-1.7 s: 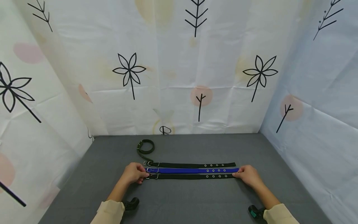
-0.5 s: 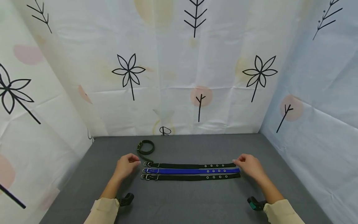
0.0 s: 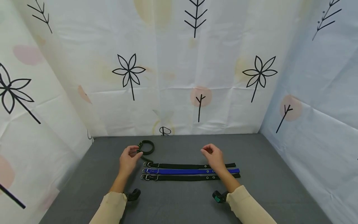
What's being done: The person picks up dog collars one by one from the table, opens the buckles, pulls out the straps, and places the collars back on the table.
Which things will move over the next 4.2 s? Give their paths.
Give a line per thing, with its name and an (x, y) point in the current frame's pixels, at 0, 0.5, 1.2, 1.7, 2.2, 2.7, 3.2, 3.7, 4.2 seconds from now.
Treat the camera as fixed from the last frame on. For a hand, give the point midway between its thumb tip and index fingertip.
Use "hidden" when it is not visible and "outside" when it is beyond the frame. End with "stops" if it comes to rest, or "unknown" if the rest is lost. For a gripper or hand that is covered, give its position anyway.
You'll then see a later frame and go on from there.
olive green dog collar: (146, 149) (146, 149) (146, 149) (147, 145) (158, 134) (173, 139) (181, 155) (184, 157) (184, 162)
left hand: (138, 151) (135, 147) (137, 148) (140, 144) (150, 133) (165, 136) (172, 152) (176, 159) (182, 163)
right hand: (201, 150) (171, 144) (153, 146) (155, 142) (166, 130) (179, 137) (188, 157) (190, 166) (186, 161)

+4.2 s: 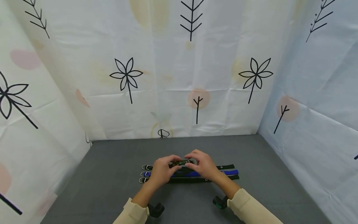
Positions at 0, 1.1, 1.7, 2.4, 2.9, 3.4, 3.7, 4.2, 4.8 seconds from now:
olive green dog collar: (182, 164) (182, 167) (185, 163) (183, 167) (185, 165) (186, 165) (188, 165) (189, 163) (190, 166)
left hand: (180, 165) (181, 167) (182, 164) (181, 168) (181, 166) (180, 167) (182, 168) (186, 165) (187, 170)
right hand: (184, 163) (185, 166) (189, 160) (184, 167) (187, 162) (196, 153) (193, 156) stops

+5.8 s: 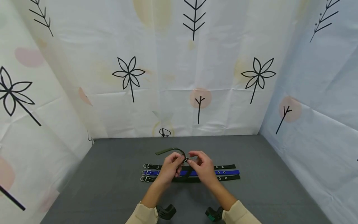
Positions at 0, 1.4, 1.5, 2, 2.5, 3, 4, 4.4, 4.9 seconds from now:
olive green dog collar: (186, 164) (186, 173) (186, 173) (186, 173) (186, 176) (187, 180) (186, 168) (188, 157) (190, 157)
left hand: (183, 160) (180, 160) (181, 161) (176, 157) (178, 158) (181, 162) (157, 148) (143, 140) (141, 143)
right hand: (187, 158) (191, 165) (190, 165) (191, 163) (192, 165) (188, 165) (215, 154) (224, 149) (226, 150)

